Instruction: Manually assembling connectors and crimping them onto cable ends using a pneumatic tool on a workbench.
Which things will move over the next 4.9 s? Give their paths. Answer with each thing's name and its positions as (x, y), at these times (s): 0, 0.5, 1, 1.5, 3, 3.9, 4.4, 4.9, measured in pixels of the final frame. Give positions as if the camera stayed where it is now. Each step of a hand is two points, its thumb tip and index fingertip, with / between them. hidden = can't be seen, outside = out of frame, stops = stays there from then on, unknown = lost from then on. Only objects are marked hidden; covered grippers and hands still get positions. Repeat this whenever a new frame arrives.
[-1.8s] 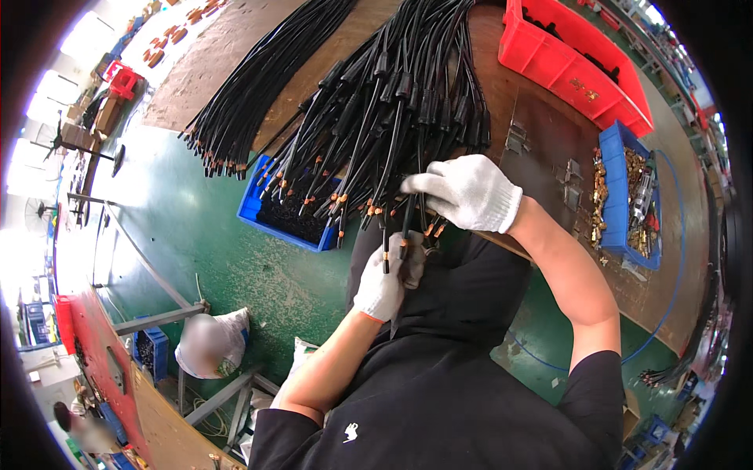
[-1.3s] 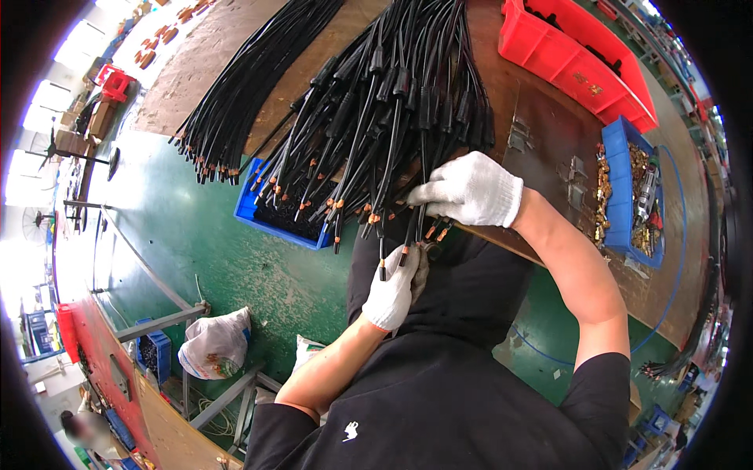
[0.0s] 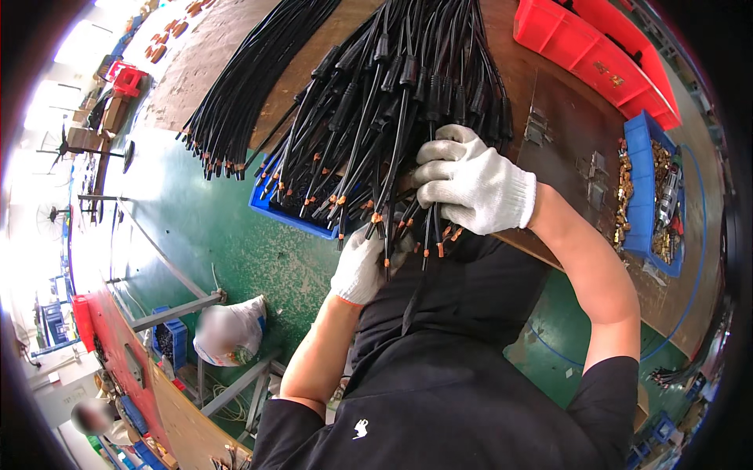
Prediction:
left hand: (380, 221)/(394, 216) (396, 250)/(405, 265) (409, 251)/(426, 268) (399, 260)/(421, 282) (361, 258)/(378, 266) (401, 235)/(415, 266) (358, 228)/(380, 223) (382, 212)/(400, 213)
right hand: (448, 207)/(430, 201) (449, 205)/(431, 199) (449, 208)/(432, 203) (434, 216)/(415, 192) (430, 212)/(421, 200) (417, 192)/(398, 187) (408, 197)/(393, 187) (416, 199)/(390, 191)

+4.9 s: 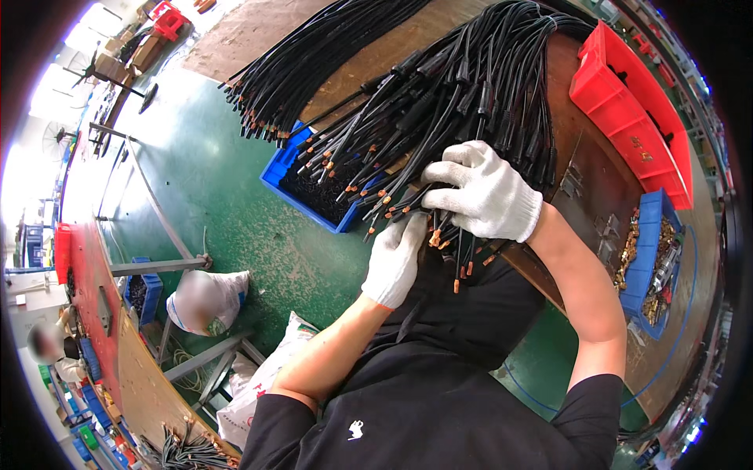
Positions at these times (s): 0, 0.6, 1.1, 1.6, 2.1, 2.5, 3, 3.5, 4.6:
left hand: (416, 219)/(430, 225) (411, 248)/(418, 272) (388, 237)/(402, 249) (383, 259)/(390, 280) (327, 189)/(349, 198) (392, 198)/(398, 218) (357, 255)/(364, 273) (383, 225)/(374, 216) (369, 223)/(377, 246)
right hand: (455, 216)/(436, 202) (455, 215)/(437, 209) (457, 216)/(436, 201) (455, 212)/(439, 203) (424, 186)/(400, 167) (432, 191)/(410, 180) (429, 197)/(412, 183) (427, 194)/(396, 178) (428, 194)/(410, 182)

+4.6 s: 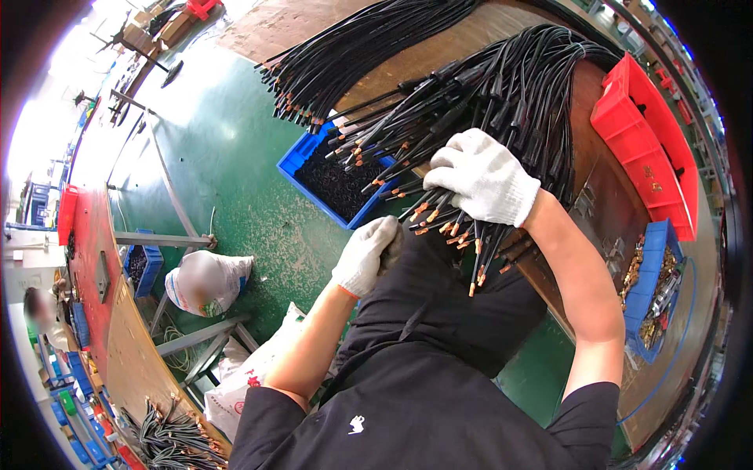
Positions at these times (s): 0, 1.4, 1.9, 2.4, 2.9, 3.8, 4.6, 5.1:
bundle of black cables with sleeves: (494, 108) (498, 110) (503, 107) (507, 105) stops
left hand: (389, 219)/(395, 243) (433, 231)/(426, 240) (378, 199)/(392, 213) (423, 221)/(420, 240) (383, 193)/(386, 199) (313, 186)/(322, 193) (418, 172)/(410, 178) (326, 194)/(338, 196)
right hand: (451, 197)/(436, 183) (454, 222)/(456, 213) (459, 219)/(452, 208) (442, 208)/(450, 202) (442, 195)/(441, 185) (435, 199)/(444, 185) (435, 161)/(435, 154) (436, 157)/(437, 148)

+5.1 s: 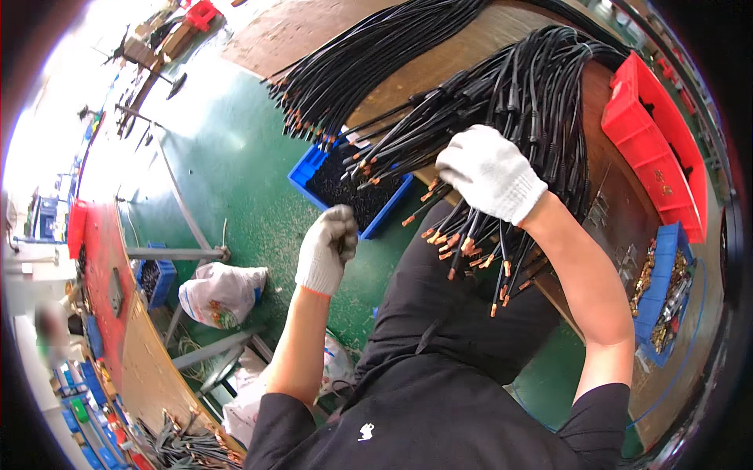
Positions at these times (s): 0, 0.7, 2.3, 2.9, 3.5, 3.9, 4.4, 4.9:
left hand: (339, 213)/(350, 214) (405, 203)/(401, 222) (344, 193)/(352, 198) (376, 171)/(373, 189) (366, 225)/(366, 250) (366, 208)/(375, 229) (333, 208)/(343, 213) (367, 153)/(372, 170)
right hand: (447, 172)/(448, 164) (430, 187)/(421, 170) (415, 176)/(402, 153) (404, 170)/(383, 148) (408, 181)/(398, 159) (412, 181)/(400, 159) (407, 187)/(402, 164) (401, 174)/(397, 158)

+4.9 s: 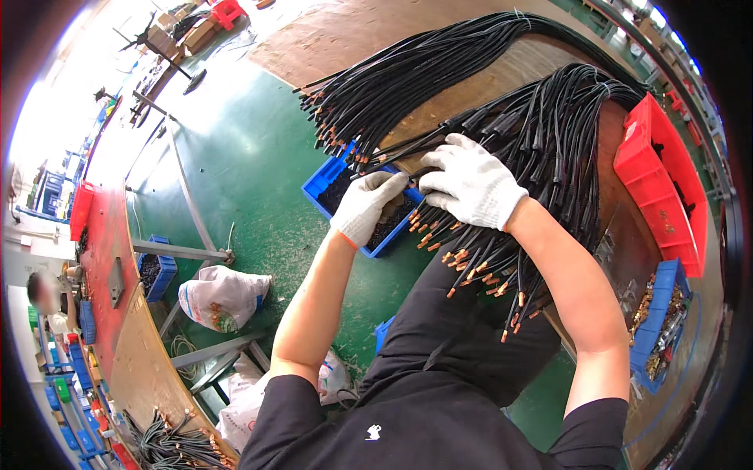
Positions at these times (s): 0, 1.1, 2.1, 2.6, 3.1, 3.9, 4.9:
bundle of black cables with sleeves: (544, 150) (541, 155) (542, 155) (539, 147) (559, 141) (593, 171) (594, 152)
blue bin of black scraps: (359, 200) (359, 200) (359, 200) (359, 200) (363, 206) (498, 260) (498, 260)
metal plate with clamps: (618, 264) (618, 264) (618, 264) (618, 264) (618, 264) (625, 288) (624, 294)
left hand: (400, 175)/(402, 192) (355, 220)/(362, 221) (341, 214)/(352, 230) (390, 189)/(392, 213) (322, 181)/(323, 187) (575, 247)/(589, 234) (582, 257)/(585, 232)
right hand: (432, 200)/(430, 184) (429, 156)/(420, 147) (434, 174)/(431, 168) (435, 179)/(432, 177) (463, 156)/(456, 145) (558, 309)/(563, 304) (610, 323)/(620, 311)

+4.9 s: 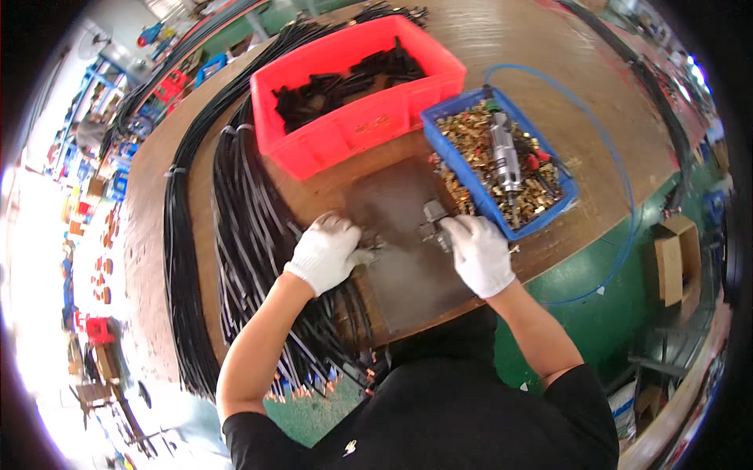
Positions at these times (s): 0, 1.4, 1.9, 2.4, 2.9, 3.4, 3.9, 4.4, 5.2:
red plastic bin of black sleeves: (353, 94) (353, 94) (353, 94) (354, 90) (336, 80) (333, 95) stops
single black cable with copper tip: hidden (281, 282) (279, 273) (276, 276) (270, 283) (269, 283) (265, 286) (260, 279) (267, 276)
small brass connector: hidden hidden hidden hidden hidden hidden hidden (440, 161) (381, 228)
left hand: (366, 259)/(347, 242) (329, 310)/(332, 297) (332, 298)/(336, 285) (356, 278)/(354, 268) (353, 277)/(351, 265) (350, 271)/(349, 259) (350, 271)/(350, 256) (346, 264)/(350, 242) (354, 257)/(359, 229)
right hand: (456, 239)/(447, 223) (353, 307)/(355, 296) (364, 286)/(370, 277) (396, 133)/(390, 87) (351, 104)/(371, 73) (463, 104)/(458, 91) (482, 141)/(480, 133) (453, 165)/(438, 154) (394, 224)/(379, 220)

